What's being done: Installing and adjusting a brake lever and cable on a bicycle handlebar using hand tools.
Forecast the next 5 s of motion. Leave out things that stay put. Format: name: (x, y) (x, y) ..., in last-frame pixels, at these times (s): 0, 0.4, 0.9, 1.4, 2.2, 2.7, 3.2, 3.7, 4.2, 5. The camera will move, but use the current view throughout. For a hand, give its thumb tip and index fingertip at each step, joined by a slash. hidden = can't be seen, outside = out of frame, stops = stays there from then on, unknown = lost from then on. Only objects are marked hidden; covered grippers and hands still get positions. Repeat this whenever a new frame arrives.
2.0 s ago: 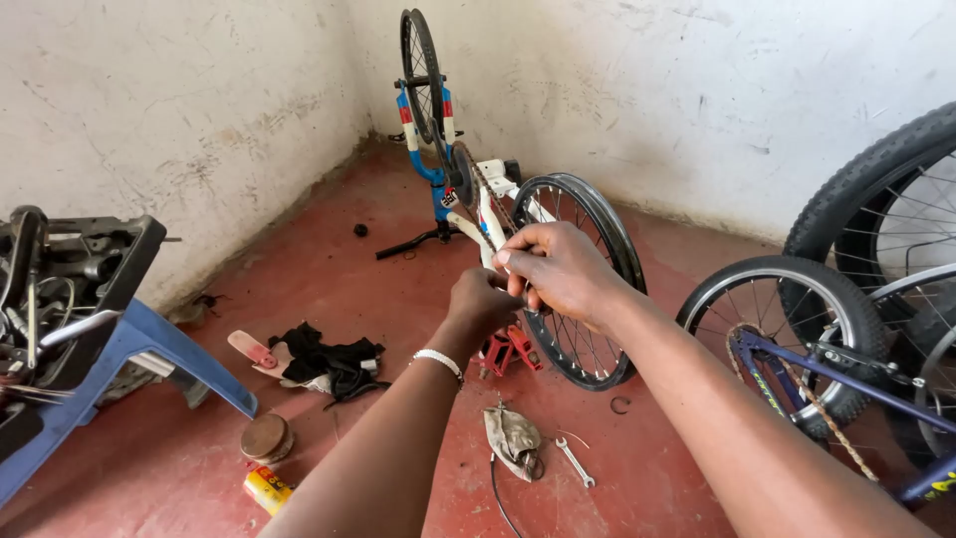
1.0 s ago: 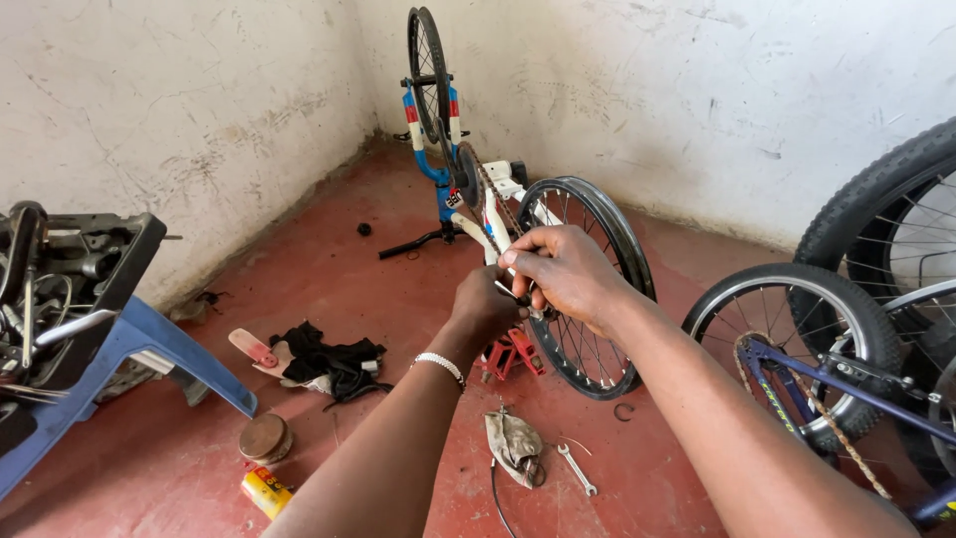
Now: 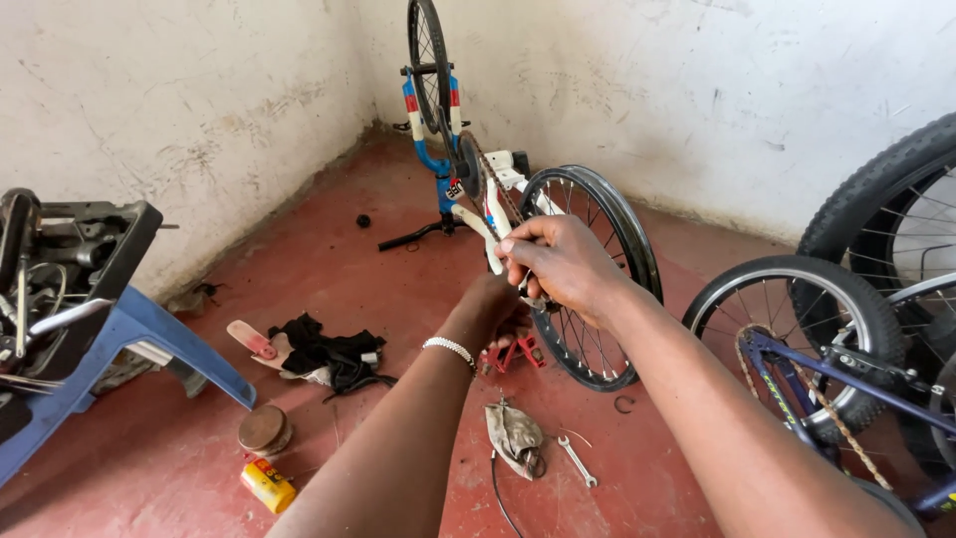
blue and white Cube bicycle: (490, 209) (490, 209) (490, 209) (490, 209) (490, 209) (490, 209) (490, 209) (490, 209) (490, 209) (498, 179)
L-shaped socket wrench: hidden hidden hidden hidden outside (532, 416) (519, 346) (545, 275) (506, 375) (518, 348)
steel combination wrench: (524, 282) (553, 390) (584, 511) outside outside outside (552, 418) (560, 322) hidden hidden
left hand: (531, 264)/(525, 304) (519, 289)/(525, 303) (607, 526)/(603, 530) outside outside (529, 377)/(523, 350) (507, 298)/(503, 288) (533, 247)/(538, 291) (509, 289)/(517, 294) (535, 305)/(529, 291)
right hand: (503, 245)/(498, 254) (495, 249)/(493, 257) (599, 487)/(589, 505) outside outside (541, 472)/(545, 499) (515, 373)/(520, 391) (525, 284)/(515, 283) (607, 168)/(597, 164) (639, 206)/(607, 240)

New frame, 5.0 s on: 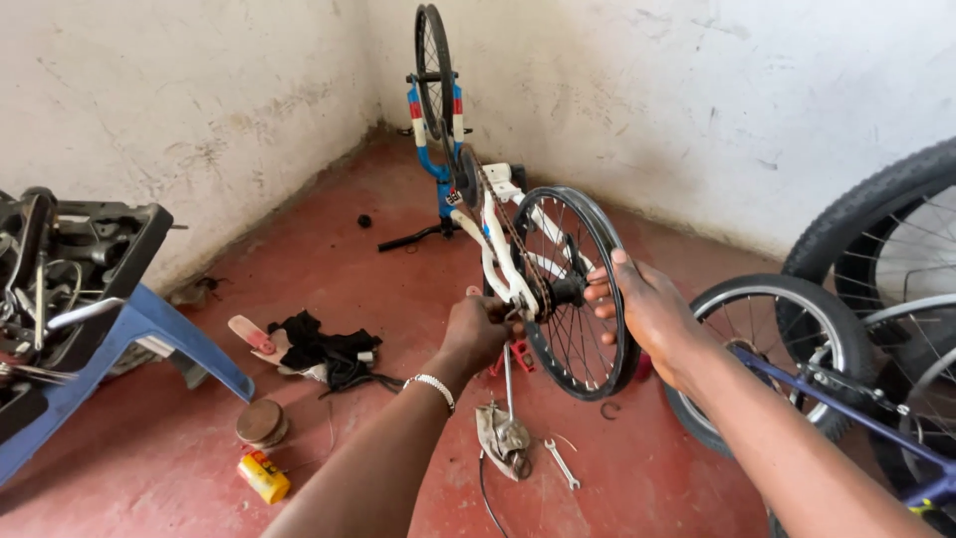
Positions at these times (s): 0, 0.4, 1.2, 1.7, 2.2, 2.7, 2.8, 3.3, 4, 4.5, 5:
blue and white Cube bicycle: (493, 224) (495, 225) (486, 230) (488, 203) (496, 223) stops
L-shaped socket wrench: (508, 377) (487, 420) (493, 409) (666, 186) (630, 289) (638, 354) (636, 367) (645, 352) (656, 329) (663, 314) (638, 282)
left hand: (525, 336)/(521, 322) (508, 306)/(522, 350) (469, 298)/(497, 325) (529, 191)/(589, 245) (527, 266)/(511, 301) (525, 264)/(528, 285) (527, 267)/(530, 288) (532, 260)/(522, 287) (526, 256)/(521, 279) (533, 265)/(522, 283) (541, 260)/(517, 264)
right hand: (620, 258)/(591, 285) (616, 250)/(584, 275) (613, 264)/(620, 253) (671, 186)/(639, 224) (641, 277)/(624, 309) (625, 274)/(607, 295) (610, 266)/(601, 282) (604, 267)/(594, 291) (613, 299)/(614, 302) (627, 313)/(622, 310) (644, 287)/(662, 295)

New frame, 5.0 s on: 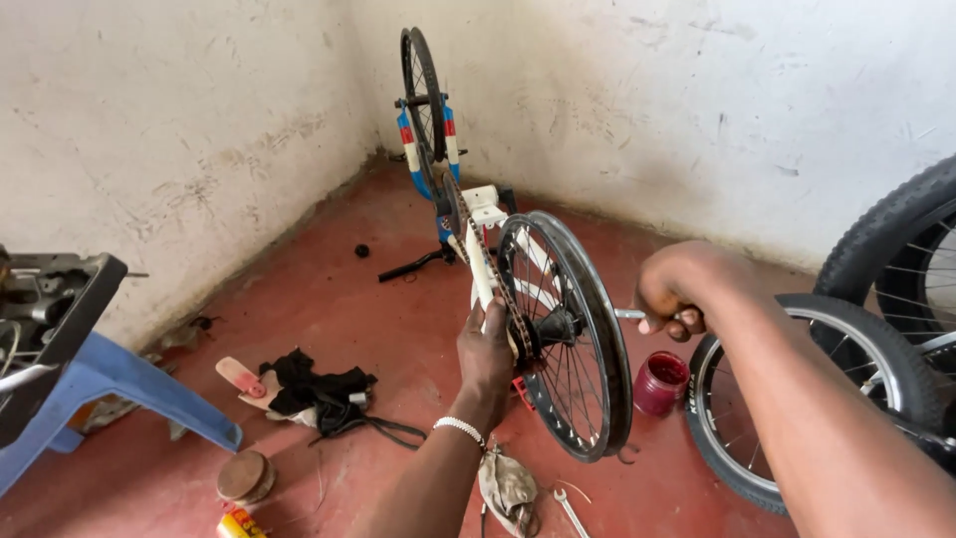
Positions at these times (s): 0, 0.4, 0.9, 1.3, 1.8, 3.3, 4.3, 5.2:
L-shaped socket wrench: (633, 314) (634, 310) (652, 440) (560, 475) (534, 485) (324, 409) (314, 399) outside
steel combination wrench: hidden hidden (715, 519) hidden hidden hidden (314, 383) hidden
beige rag: (509, 490) (509, 490) (509, 490) (509, 490) (509, 485) hidden (242, 315) outside
black cloth with strap: (320, 392) (320, 392) (320, 392) (320, 392) (320, 392) (300, 392) (297, 369) outside
left hand: (514, 294)/(493, 295) (516, 287)/(484, 300) (482, 415)/(510, 446) (535, 517)/(543, 536) (519, 521)/(499, 493) (289, 439)/(291, 443) (257, 319)/(262, 307) outside
right hand: (641, 319)/(662, 330) (651, 312)/(654, 326) (648, 486)/(655, 486) (581, 499)/(581, 497) (519, 510)/(543, 509) (324, 427)/(322, 409) (285, 340)/(283, 351) outside

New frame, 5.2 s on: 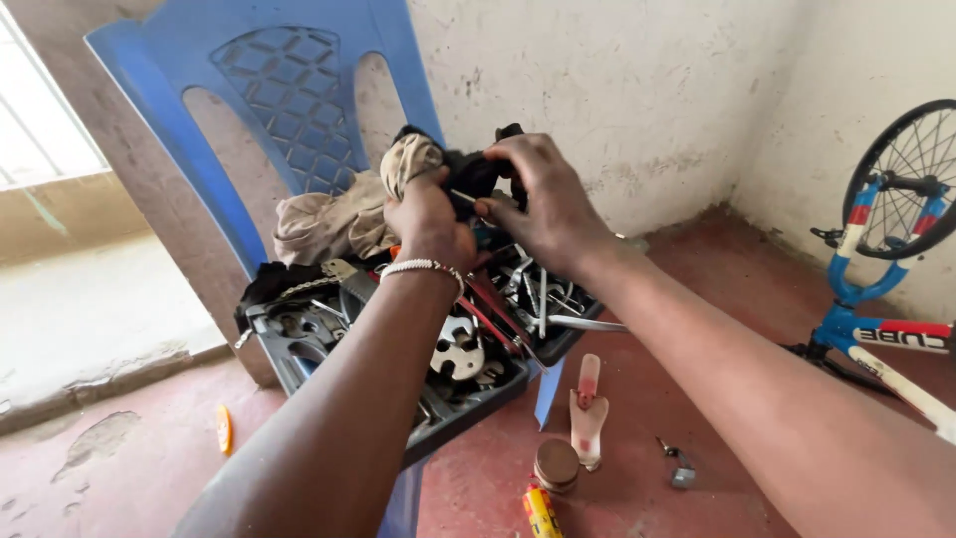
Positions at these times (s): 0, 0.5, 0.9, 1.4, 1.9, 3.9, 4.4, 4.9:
blue and white Cube bicycle: (889, 329) (889, 329) (889, 329) (889, 329) (889, 329) outside outside outside
L-shaped socket wrench: (466, 197) (469, 237) (462, 225) hidden hidden hidden hidden hidden
beige rag: (411, 161) (439, 194) (425, 197) (370, 237) (367, 232) hidden hidden hidden
black cloth with strap: (475, 167) (465, 220) (488, 218) (488, 218) hidden hidden hidden hidden
teal T-handle hex key: hidden hidden hidden (460, 212) (490, 145) hidden outside outside
left hand: (449, 169)/(403, 188) (443, 233)/(438, 221) (437, 223)/(410, 213) (426, 203)/(387, 215) (422, 183)/(441, 205) (950, 448)/(954, 473) outside outside
right hand: (482, 202)/(490, 154) (482, 238)/(484, 237) (455, 287)/(471, 286) (452, 244)/(453, 246) (490, 160)/(483, 191) unknown

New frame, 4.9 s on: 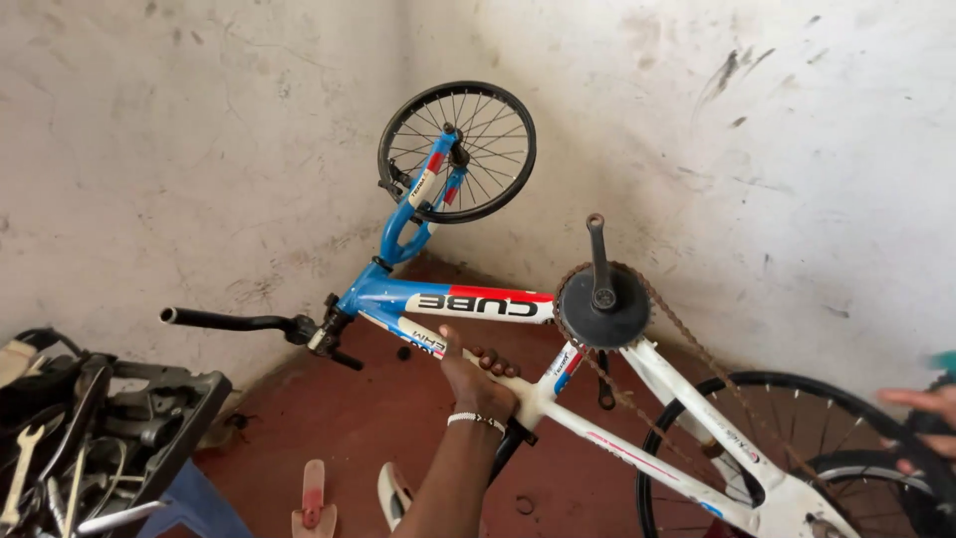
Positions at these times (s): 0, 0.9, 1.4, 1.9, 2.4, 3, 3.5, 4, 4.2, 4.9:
blue and white Cube bicycle: (545, 359) (572, 401) (557, 431) (542, 432) (564, 459) (543, 434) (533, 431) (538, 421) (582, 419) (566, 401)
teal T-handle hex key: (941, 363) hidden hidden (598, 402) (712, 347) (748, 356) (751, 360) (761, 202) (782, 174) (762, 229)
left hand: (443, 325)/(474, 360) (500, 379)/(519, 404) (512, 414)/(528, 432) (485, 351)/(486, 371) (337, 334)/(314, 322) (416, 329)/(408, 335) (391, 299)/(415, 312) (355, 266)/(358, 255) (341, 282)/(334, 274) (350, 404)/(339, 410)

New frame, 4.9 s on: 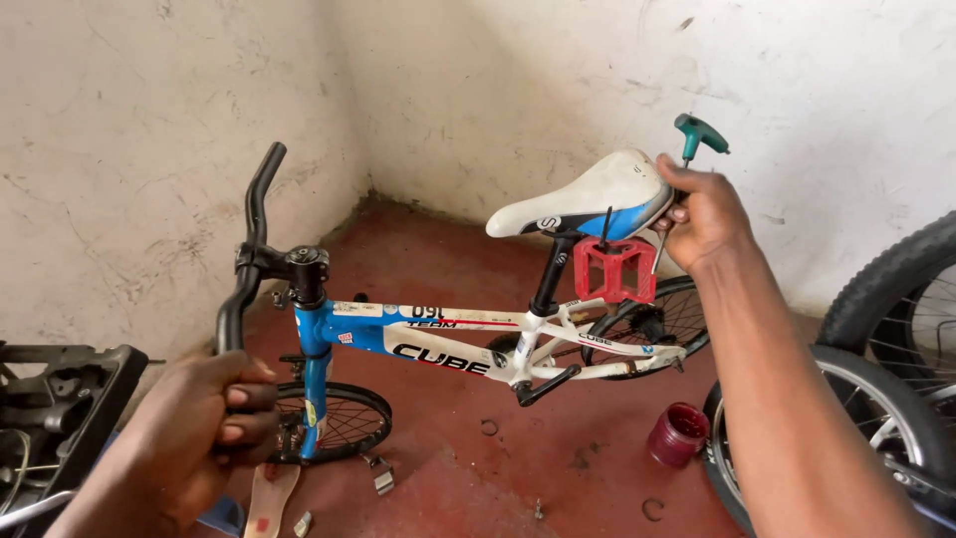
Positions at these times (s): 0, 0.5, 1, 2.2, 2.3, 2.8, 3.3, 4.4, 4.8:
blue and white Cube bicycle: (485, 344) (454, 351) (473, 350) (515, 315) (512, 315) (588, 338) (676, 383) (729, 405) (755, 411)
teal T-handle hex key: (696, 138) (662, 178) (488, 201) (499, 251) (504, 256) (599, 249) (813, 325) outside outside
left hand: (266, 369)/(253, 378) (289, 364)/(262, 372) (406, 308)/(417, 322) (364, 427)/(366, 387) (364, 421)/(372, 395) (460, 416)/(445, 428) (571, 471)/(555, 479) (629, 508)/(608, 452) outside/(645, 485)
right hand: (657, 161)/(664, 170) (624, 207)/(629, 212) (489, 233)/(469, 255) (491, 292)/(515, 293) (496, 297)/(540, 300) (588, 302)/(613, 315) (815, 369)/(850, 399) outside outside

